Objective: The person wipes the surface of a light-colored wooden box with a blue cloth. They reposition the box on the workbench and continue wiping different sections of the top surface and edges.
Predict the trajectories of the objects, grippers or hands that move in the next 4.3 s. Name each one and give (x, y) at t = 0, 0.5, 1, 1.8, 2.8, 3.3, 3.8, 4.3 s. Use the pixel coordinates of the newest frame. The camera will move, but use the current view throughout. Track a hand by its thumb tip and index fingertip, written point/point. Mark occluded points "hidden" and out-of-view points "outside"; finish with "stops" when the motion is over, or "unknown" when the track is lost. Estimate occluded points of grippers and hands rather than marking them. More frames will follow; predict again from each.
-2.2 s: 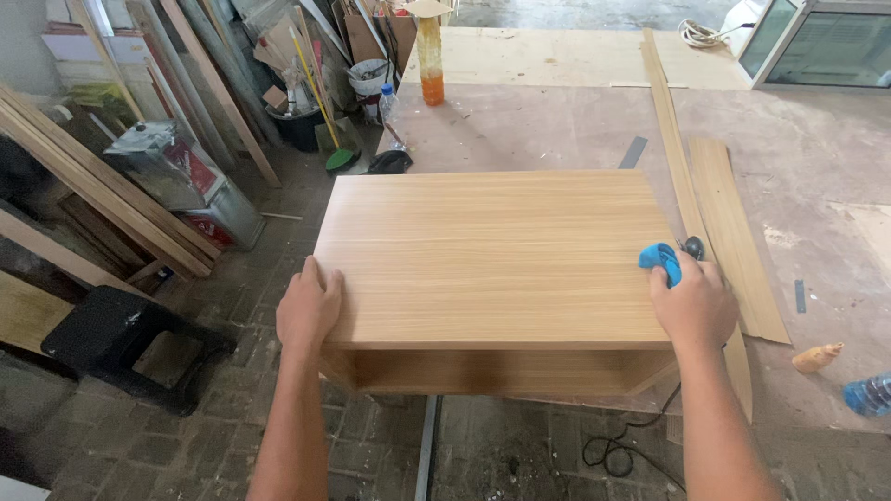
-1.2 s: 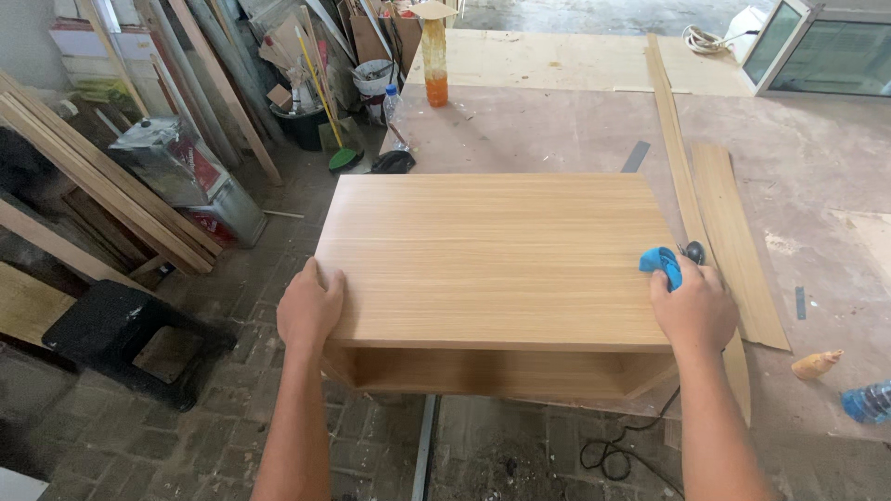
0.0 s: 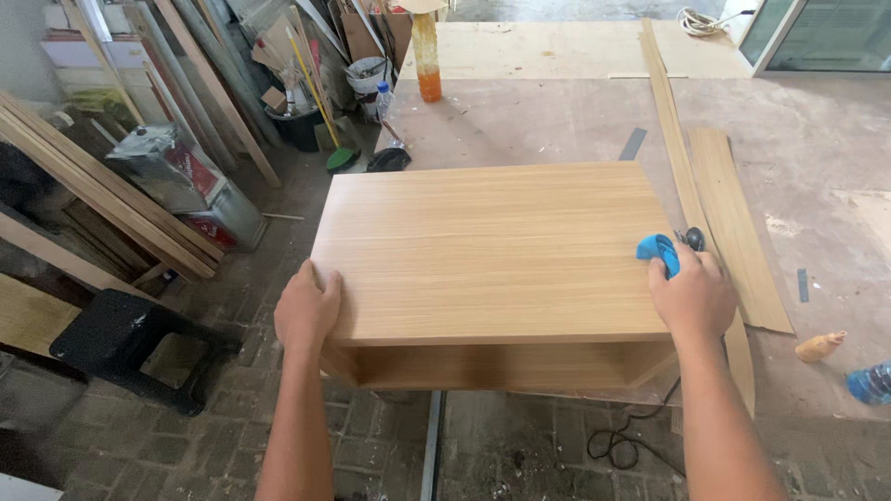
light wooden box: (493, 267) (492, 269) (492, 269) (490, 269) (490, 257) (417, 231) (463, 244) (480, 252)
blue cloth: (660, 252) (659, 253) (660, 252) (660, 252) (644, 245) (374, 172) (625, 309) (657, 320)
left hand: (335, 277)/(309, 267) (334, 278)/(307, 269) (333, 279)/(312, 271) (334, 279)/(311, 271) (305, 321)/(311, 304) (289, 318)/(294, 286) (303, 329)/(302, 295) (274, 351)/(318, 334)
right hand: (661, 269)/(674, 253) (662, 269)/(675, 253) (663, 269)/(673, 255) (661, 268)/(673, 251) (634, 262)/(647, 236) (347, 194)/(353, 187) (602, 323)/(624, 303) (623, 338)/(641, 314)

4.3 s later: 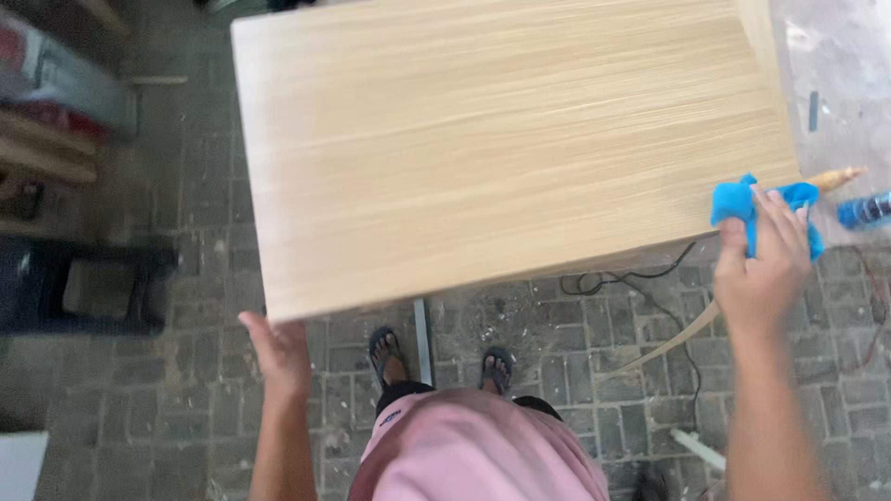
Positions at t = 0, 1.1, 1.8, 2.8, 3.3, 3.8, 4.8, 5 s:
light wooden box: (512, 139) (476, 157) (497, 141) (519, 120) (506, 114) (467, 112) (505, 114) (504, 117)
blue cloth: (759, 212) (734, 229) outside (729, 88) (585, 20) (289, 22) (687, 189) (661, 190)
left hand: (246, 327)/(292, 280) (332, 313)/(288, 304) (317, 282)/(291, 285) (312, 208)/(279, 161) (276, 255)/(272, 224) (260, 267)/(262, 227) (257, 259)/(255, 214) (278, 252)/(251, 215)
right hand: (707, 235)/(734, 204) (706, 228)/(743, 203) (887, 222)/outside (644, 114)/(661, 98) (524, 61)/(527, 35) (287, 85)/(266, 69) (650, 234)/(645, 198) (643, 240)/(647, 201)

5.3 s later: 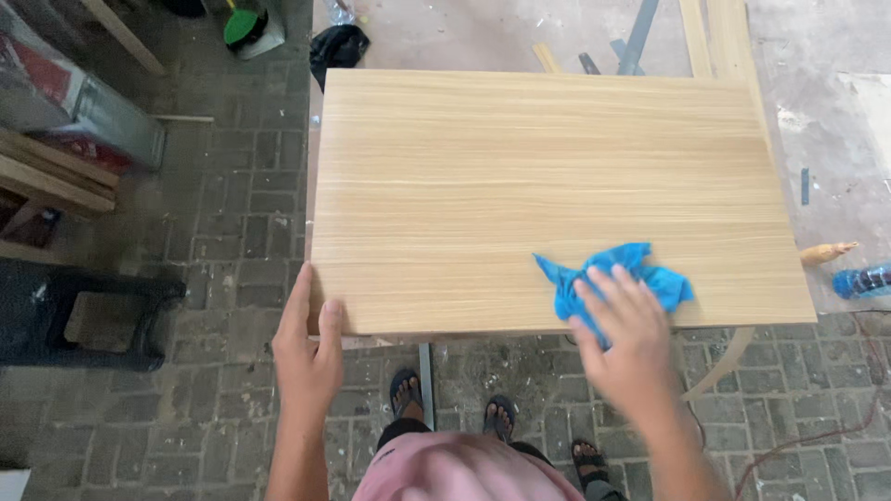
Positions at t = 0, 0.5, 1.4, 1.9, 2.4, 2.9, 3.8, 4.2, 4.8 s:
blue cloth: (613, 284) (515, 185) (663, 134) (469, 178) (467, 214) (482, 168) (567, 163) (482, 206) (452, 228)
left hand: (332, 315)/(309, 277) (418, 227)/(382, 178) (416, 195)/(384, 148) (386, 184)/(384, 156) stops
right hand: (599, 314)/(604, 274) (500, 227)/(488, 192) (600, 155)/(617, 133) (458, 241)/(438, 218) (451, 263)/(442, 244) (457, 210)/(444, 183) (527, 195)/(518, 175) (464, 259)/(449, 234) (429, 281)/(411, 249)

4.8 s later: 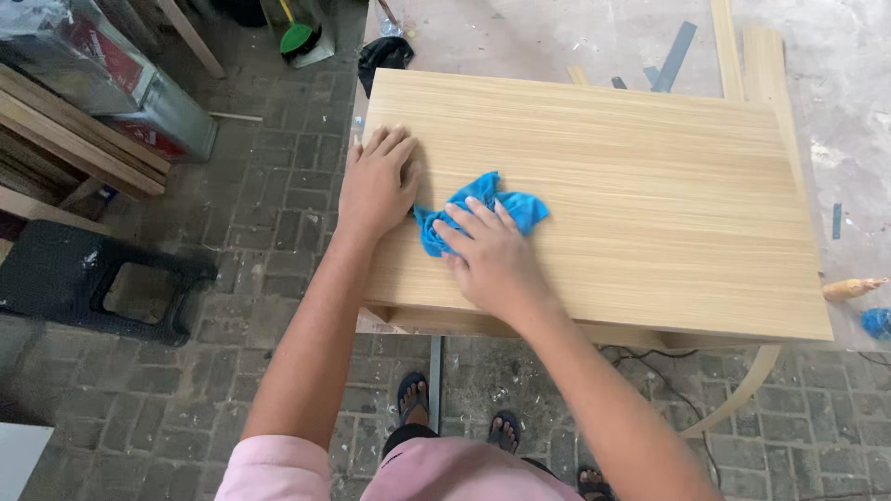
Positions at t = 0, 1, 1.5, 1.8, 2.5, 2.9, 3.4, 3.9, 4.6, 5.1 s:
light wooden box: (585, 209) (584, 210) (589, 209) (579, 215) (572, 219) (566, 218) (560, 218) (536, 215) (518, 211) (528, 211)
blue cloth: (477, 213) (536, 173) (472, 197) (524, 140) (403, 132) (377, 218) (374, 184) (394, 88) (370, 140) (372, 153)
left hand: (418, 172)/(419, 148) (417, 175)/(418, 150) (410, 167)/(417, 148) (382, 180)/(361, 148) (345, 289)/(343, 266) stops
right hand: (451, 260)/(437, 229) (511, 208)/(500, 195) (453, 248)/(433, 221) (491, 179)/(484, 154) (369, 170)/(359, 146) (368, 272)/(344, 250) (377, 238)/(352, 221) (385, 134)/(368, 118) (367, 186)/(361, 177) (360, 199)/(356, 191)

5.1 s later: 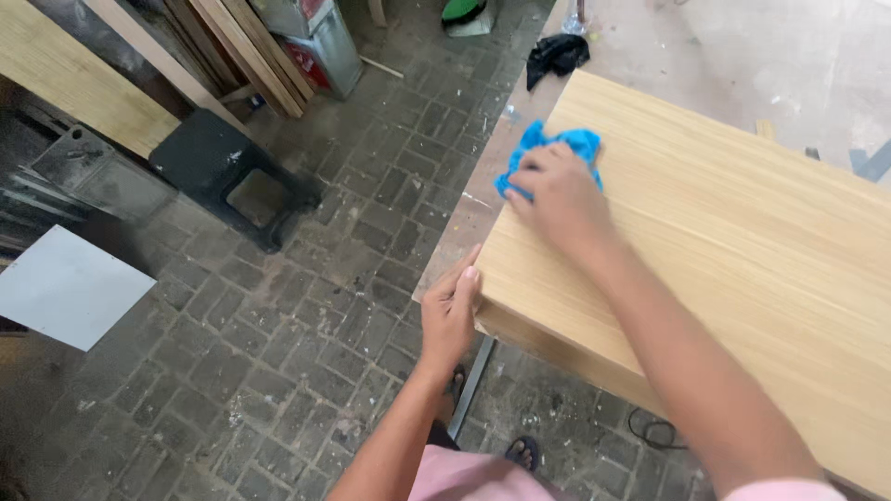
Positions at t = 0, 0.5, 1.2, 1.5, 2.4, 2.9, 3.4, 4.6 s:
light wooden box: (710, 278) (714, 286) (721, 292) (724, 290) (728, 289) (741, 288) (740, 285) (772, 312)
blue cloth: (548, 156) (570, 140) (552, 170) (532, 188) (582, 127) (559, 295) (575, 295) (626, 325)
right hand: (517, 196)/(516, 188) (527, 177)/(528, 171) (514, 218)/(516, 210) (504, 236)/(504, 230) (550, 159)/(547, 156) (546, 345)/(521, 319) (552, 340)/(532, 323) (606, 373)/(588, 353)

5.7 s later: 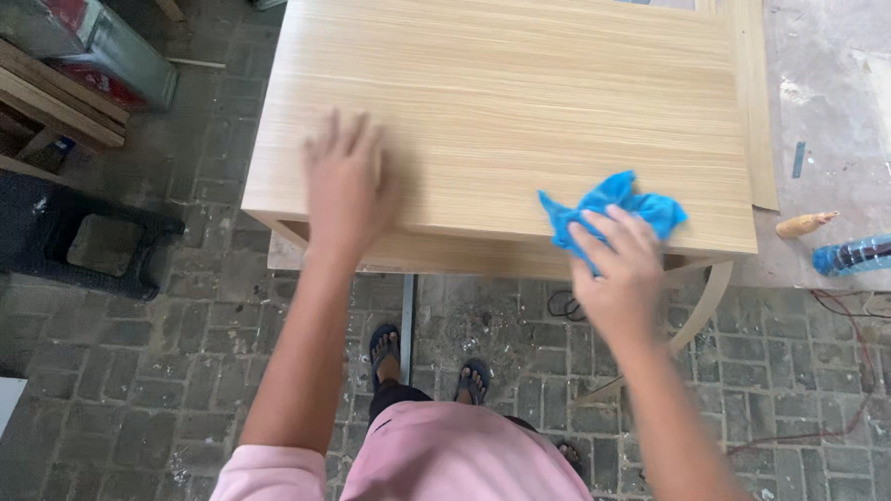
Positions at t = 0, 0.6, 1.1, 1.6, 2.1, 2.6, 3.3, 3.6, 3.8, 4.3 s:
light wooden box: (504, 125) (505, 121) (502, 118) (505, 121) (511, 127) (503, 122) (505, 124) (497, 128) (493, 133) (485, 141)
blue cloth: (610, 214) (677, 211) (649, 209) (638, 216) (706, 212) (625, 191) (360, 180) (412, 189) (327, 178) (347, 181)
left hand: (393, 183)/(384, 138) (411, 177)/(394, 142) (417, 177)/(396, 138) (419, 178)/(396, 139) (418, 176)/(396, 139) (389, 197)/(368, 157) (255, 191)/(257, 182) (243, 194)/(249, 186) (251, 199)/(257, 183) (253, 204)/(266, 192)
right hand: (574, 253)/(561, 235) (617, 234)/(620, 219) (591, 238)/(594, 217) (586, 250)/(581, 228) (648, 234)/(655, 215) (573, 236)/(570, 211) (357, 231)/(334, 226) (407, 235)/(385, 232) (317, 224)/(304, 226) (341, 233)/(324, 232)

